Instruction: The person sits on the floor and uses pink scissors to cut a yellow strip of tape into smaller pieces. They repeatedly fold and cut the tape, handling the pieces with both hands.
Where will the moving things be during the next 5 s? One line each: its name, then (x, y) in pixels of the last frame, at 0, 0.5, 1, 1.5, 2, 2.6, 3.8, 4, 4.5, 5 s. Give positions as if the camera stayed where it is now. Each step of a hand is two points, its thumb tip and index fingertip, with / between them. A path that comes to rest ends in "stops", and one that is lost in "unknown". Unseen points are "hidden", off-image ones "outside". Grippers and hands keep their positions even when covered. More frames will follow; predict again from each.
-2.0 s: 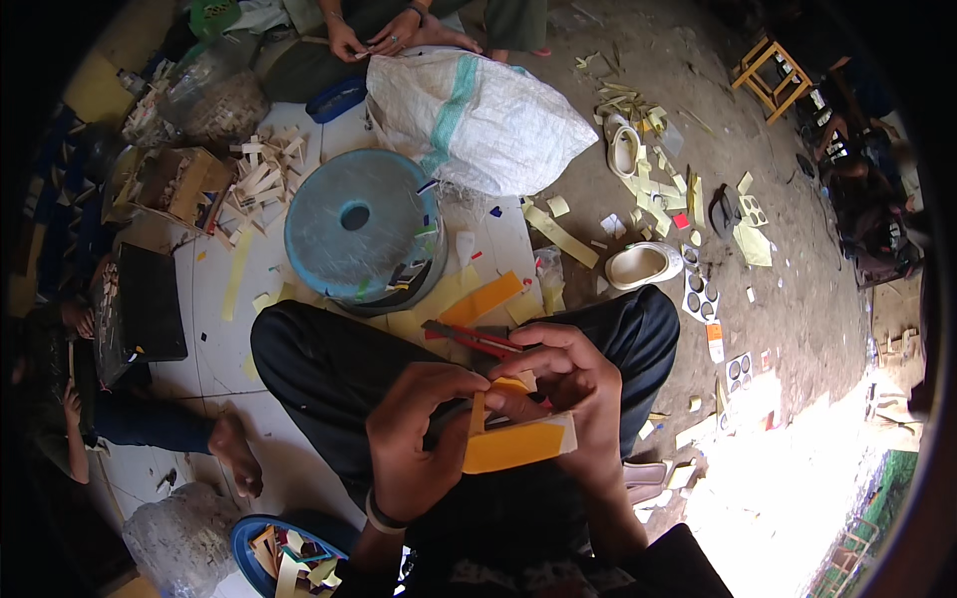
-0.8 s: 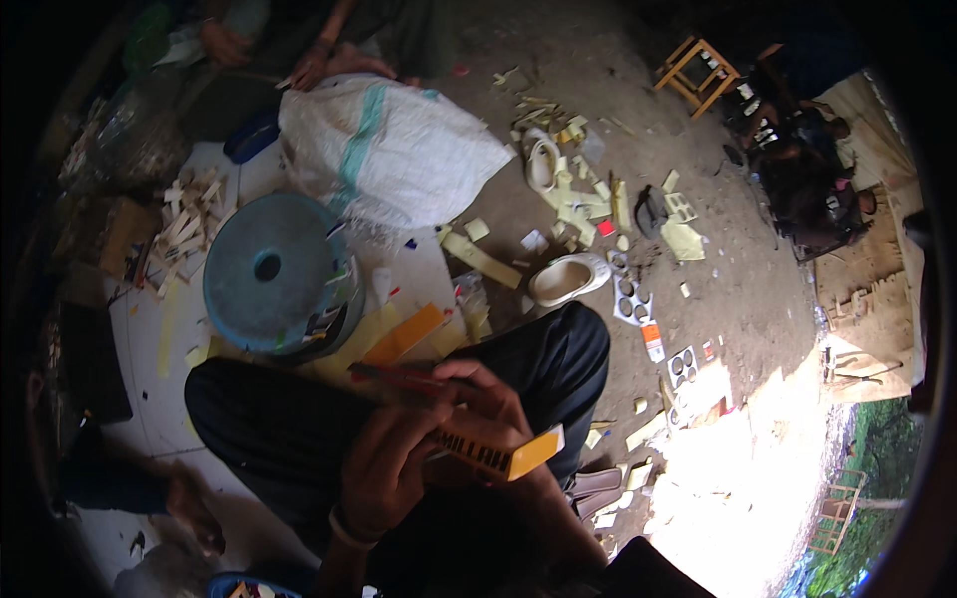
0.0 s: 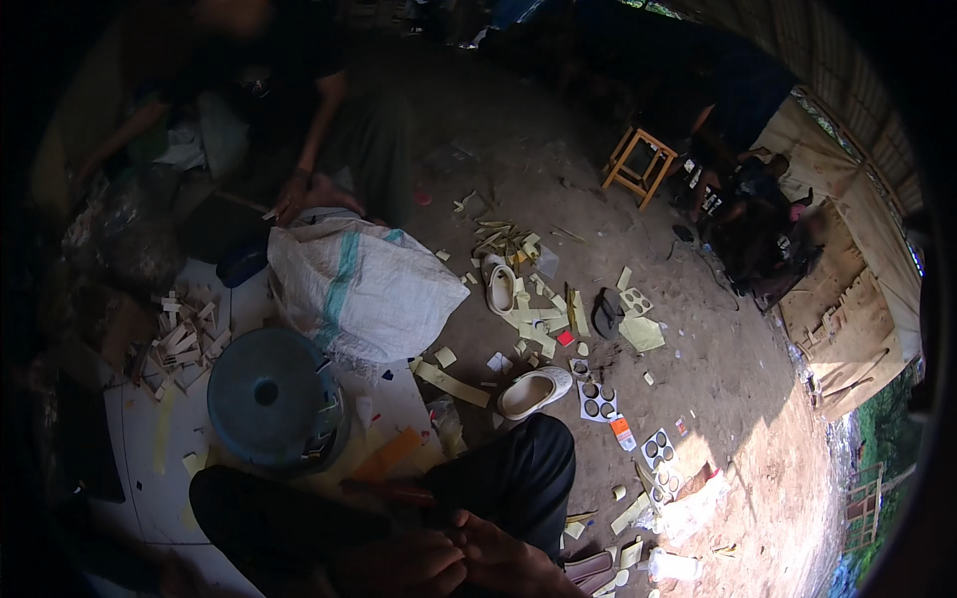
yellow U-shaped wooden piece with black lettering: (454, 563) (428, 555) (402, 545) (386, 516) (399, 519) (446, 515) (434, 502) (430, 509) (418, 503) (409, 510)
left hand: (447, 581)/(454, 565) (461, 559)/(467, 537) (422, 521)/(425, 504) (413, 495)/(417, 476) (373, 486)/(382, 473) (418, 530)/(419, 504) (409, 531)/(410, 503) (409, 532)/(412, 511) (403, 529)/(401, 505) (405, 511)/(416, 524)
right hand: (466, 539)/(432, 511) (477, 542)/(465, 510) (444, 524)/(437, 506) (418, 512)/(411, 498) (478, 502)/(430, 503) (450, 528)/(435, 507) (477, 502)/(459, 481) (471, 506)/(452, 485) (462, 500)/(450, 480) (425, 508)/(412, 483)

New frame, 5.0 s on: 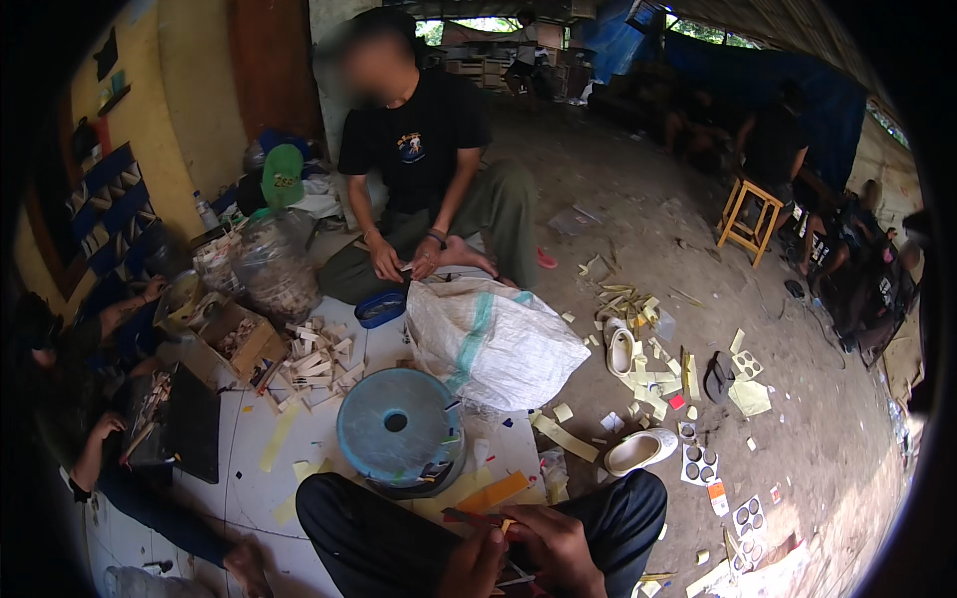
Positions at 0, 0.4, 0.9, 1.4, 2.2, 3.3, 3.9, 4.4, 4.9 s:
yellow U-shaped wooden piece with black lettering: (504, 534) (478, 550) (450, 543) (437, 529) (465, 512) (461, 523) (471, 533) (460, 537) (473, 556)
left hand: (501, 534)/(506, 548) (465, 522)/(486, 544) (428, 508)/(454, 535) (400, 498)/(430, 522) (466, 513)/(468, 498) (460, 519)/(460, 508) (448, 521)/(446, 504) (434, 522)/(435, 505) (477, 575)/(474, 560)
right hand: (519, 535)/(513, 511) (501, 541)/(485, 519) (489, 525)/(495, 485) (466, 548)/(466, 526) (495, 529)/(497, 518) (494, 534)/(488, 531) (492, 552)/(505, 534) (484, 561)/(495, 539) (489, 547)/(486, 534)

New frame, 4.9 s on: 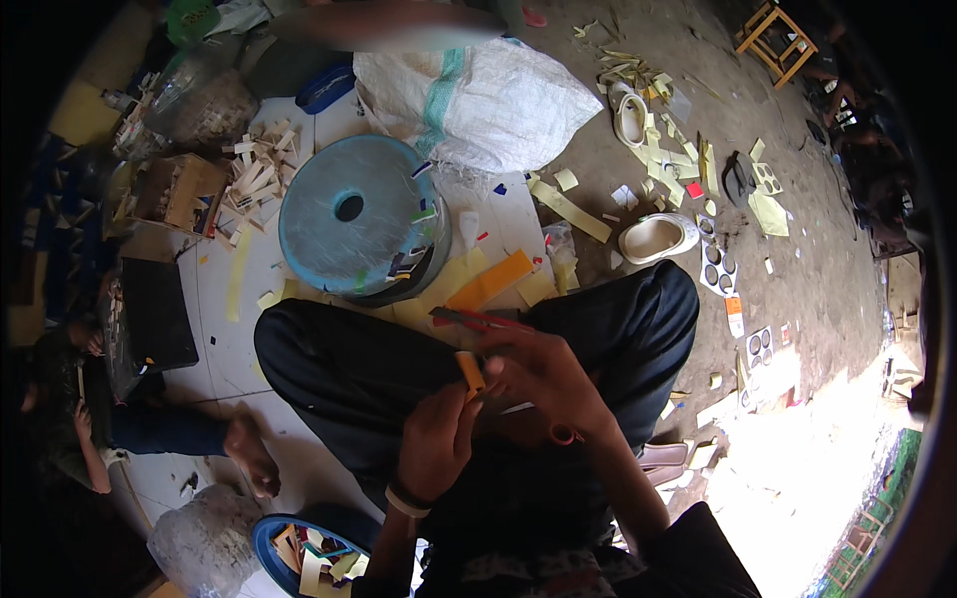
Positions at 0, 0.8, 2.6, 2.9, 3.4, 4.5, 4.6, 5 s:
yellow U-shaped wooden piece with black lettering: (473, 380) (404, 362) (464, 386) (431, 380) (413, 381) (436, 397) stops
long yellow tape strip: (490, 283) (484, 291) (496, 318) (452, 298) (432, 300) (463, 316) stops
pink-handled scissors: (541, 411) (541, 411) (541, 411) (544, 404) (554, 408) (525, 355) stops
left hand: (480, 406)/(474, 386) (416, 356)/(431, 371) (472, 330)/(473, 328) (420, 315)/(425, 312) (400, 322)/(400, 316) (423, 335)/(429, 328) stops
right hand: (491, 371)/(485, 348) (515, 296)/(501, 268) (557, 333)/(567, 280) (557, 414)/(552, 384) (573, 432)/(563, 387) (522, 418)/(519, 355) stops

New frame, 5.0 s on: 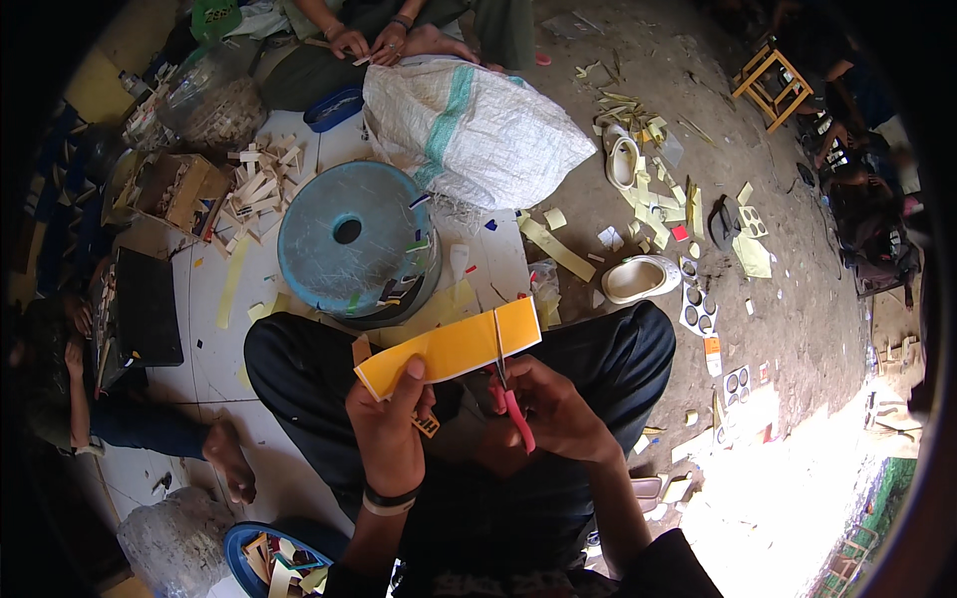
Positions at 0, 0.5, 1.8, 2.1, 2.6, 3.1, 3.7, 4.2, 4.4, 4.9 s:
yellow U-shaped wooden piece with black lettering: (420, 420) (422, 421) (368, 379) (367, 382) (346, 398) (331, 439) (289, 442) (410, 374) (454, 357) (474, 309)
long yellow tape strip: (450, 345) (451, 346) (458, 366) (453, 370) (414, 388) (316, 385) (356, 358) stops
pink-handled scissors: (505, 387) (503, 390) (506, 393) (504, 394) (482, 397) (501, 437) stops
small square of yellow tape: hidden hidden hidden hidden (475, 351) hidden hidden (468, 303) (502, 313) (515, 303)
left hand: (413, 360)/(419, 356) (419, 365)/(418, 358) (433, 382)/(423, 377) (428, 385)/(418, 378) (399, 398)/(389, 392) (302, 390)/(305, 397) (286, 406)/(288, 400) (434, 348)/(438, 351) (482, 321)/(479, 330) (502, 305)/(500, 303)
right hand: (499, 446)/(497, 385) (494, 446)/(493, 390) (496, 428)/(494, 394) (495, 437)/(493, 397) (472, 436)/(466, 399) (520, 461)/(503, 419) (452, 342)/(456, 319) (482, 322)/(483, 308) (502, 323)/(502, 312) (522, 299)/(520, 287)

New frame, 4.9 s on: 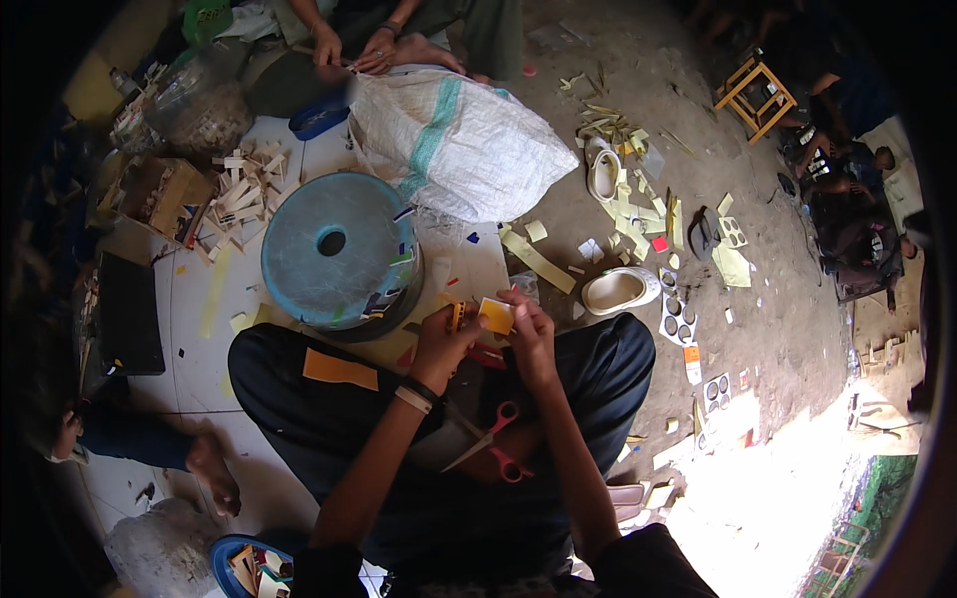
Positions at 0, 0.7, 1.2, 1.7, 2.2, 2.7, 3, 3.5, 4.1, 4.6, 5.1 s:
yellow U-shaped wooden piece with black lettering: (456, 321) (442, 333) (436, 333) (433, 329) (432, 327) (431, 326) (431, 326) (432, 327) (432, 330) (435, 336) (427, 338)
small square of yellow tape: (496, 315) (481, 325) (475, 321) (474, 323) (473, 323) stops
left hand: (484, 318)/(482, 315) (466, 313)/(465, 315) (460, 311)/(458, 313) (458, 313)/(454, 316) (458, 315)/(455, 317) (458, 315)/(454, 317) (458, 316)/(455, 318) (458, 315)/(453, 317) (454, 311)/(453, 314) stops
right hand: (504, 311)/(501, 300) (494, 315)/(488, 316) (506, 305)/(512, 306) (505, 310)/(512, 303) (509, 309)/(507, 317) (503, 313)/(504, 310) (503, 315)/(504, 310) (507, 310)/(507, 315) (507, 308)/(514, 303) (488, 317)/(487, 307) (478, 318)/(473, 314)

